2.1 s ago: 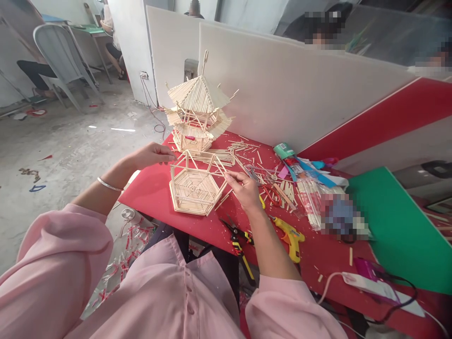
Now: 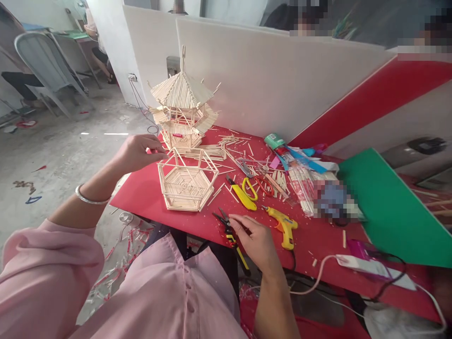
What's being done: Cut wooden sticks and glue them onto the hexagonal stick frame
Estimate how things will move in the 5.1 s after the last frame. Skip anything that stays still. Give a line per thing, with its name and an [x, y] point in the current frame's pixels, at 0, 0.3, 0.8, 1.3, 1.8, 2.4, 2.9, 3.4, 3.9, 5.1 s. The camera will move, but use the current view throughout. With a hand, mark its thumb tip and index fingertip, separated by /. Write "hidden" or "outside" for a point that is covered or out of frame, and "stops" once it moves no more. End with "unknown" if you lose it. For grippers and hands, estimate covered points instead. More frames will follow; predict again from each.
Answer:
long thin wooden stick: [166, 151] [177, 158] [186, 166] [190, 153] [187, 156] [185, 166] [191, 165] [196, 166] stops
left hand: [166, 155]/[165, 157] [177, 162]/[177, 163] [182, 167]/[182, 168] [189, 154]/[186, 156] [184, 151]/[181, 161] [169, 164]/[171, 167] stops
right hand: [232, 220]/[227, 217] [227, 221]/[222, 218] [225, 225]/[219, 221] [224, 212]/[217, 210] [188, 160]/[189, 159] [197, 168]/[194, 169] [207, 159]/[205, 160] [217, 165]/[215, 165] [215, 169]/[217, 168] [214, 169]/[216, 169]

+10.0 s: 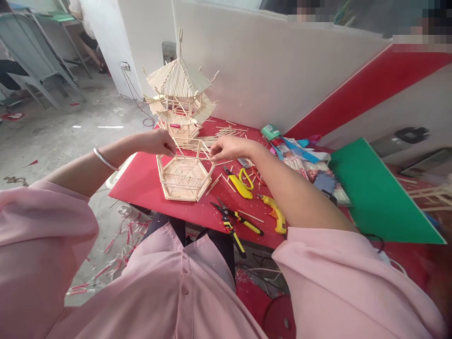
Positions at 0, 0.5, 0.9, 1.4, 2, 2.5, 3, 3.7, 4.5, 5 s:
long thin wooden stick: [191, 157] [192, 157] [193, 156] [194, 157] [221, 161] [241, 192] [220, 166] [187, 154] stops
left hand: [171, 155]/[168, 157] [171, 154]/[169, 156] [175, 154]/[175, 156] [181, 155]/[177, 158] [196, 173]/[191, 181] [235, 203]/[225, 208] [209, 183]/[203, 188] [183, 161]/[178, 164] stops
right hand: [212, 161]/[213, 162] [212, 162]/[213, 162] [212, 162]/[214, 163] [211, 162]/[213, 163] [274, 174]/[266, 171] [233, 222]/[227, 222] [232, 221]/[224, 222] [229, 229]/[222, 229] [227, 232]/[220, 232] [227, 233]/[220, 232]

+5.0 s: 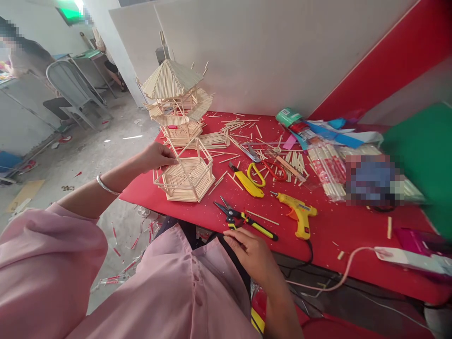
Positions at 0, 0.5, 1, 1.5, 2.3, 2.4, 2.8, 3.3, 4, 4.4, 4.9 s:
right hand: [228, 236]/[222, 235] [228, 236]/[221, 236] [226, 233]/[217, 233] [186, 160]/[182, 147] [191, 159]/[183, 150] stops

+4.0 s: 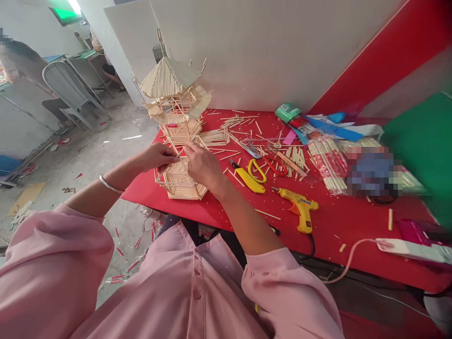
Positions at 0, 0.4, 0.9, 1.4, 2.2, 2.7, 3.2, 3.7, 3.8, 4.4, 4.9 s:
yellow hot glue gun: [302, 205] [302, 205] [302, 205] [302, 205] [302, 205] [298, 201] [260, 176] [214, 145] [207, 144] [175, 166] [175, 167]
right hand: [192, 157]/[183, 145] [191, 157]/[183, 146] [191, 157]/[183, 147] [192, 157]/[183, 147] [223, 162]/[210, 145] [294, 209]/[302, 204] unknown

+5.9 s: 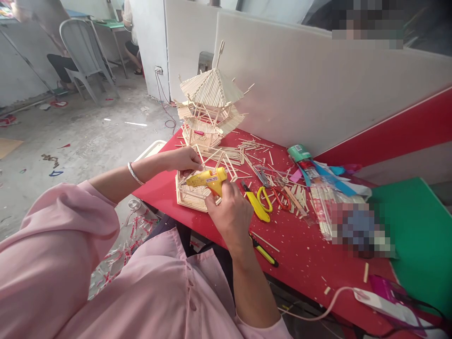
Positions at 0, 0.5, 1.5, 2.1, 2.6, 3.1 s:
long thin wooden stick: [206, 160] [206, 159] [205, 158] [204, 153] [203, 150] [197, 153]
yellow hot glue gun: [212, 179] [212, 179] [211, 179] [248, 202] [301, 240] [303, 247]
left hand: [202, 171]/[190, 174] [202, 170]/[191, 173] [203, 170]/[200, 173] [201, 163]/[189, 167] [196, 156]/[193, 160] [189, 158]/[188, 159]
right hand: [214, 192]/[218, 183] [214, 192]/[219, 184] [212, 191]/[217, 185] [234, 215]/[245, 215] [293, 248]/[293, 253] [297, 251]/[305, 254]

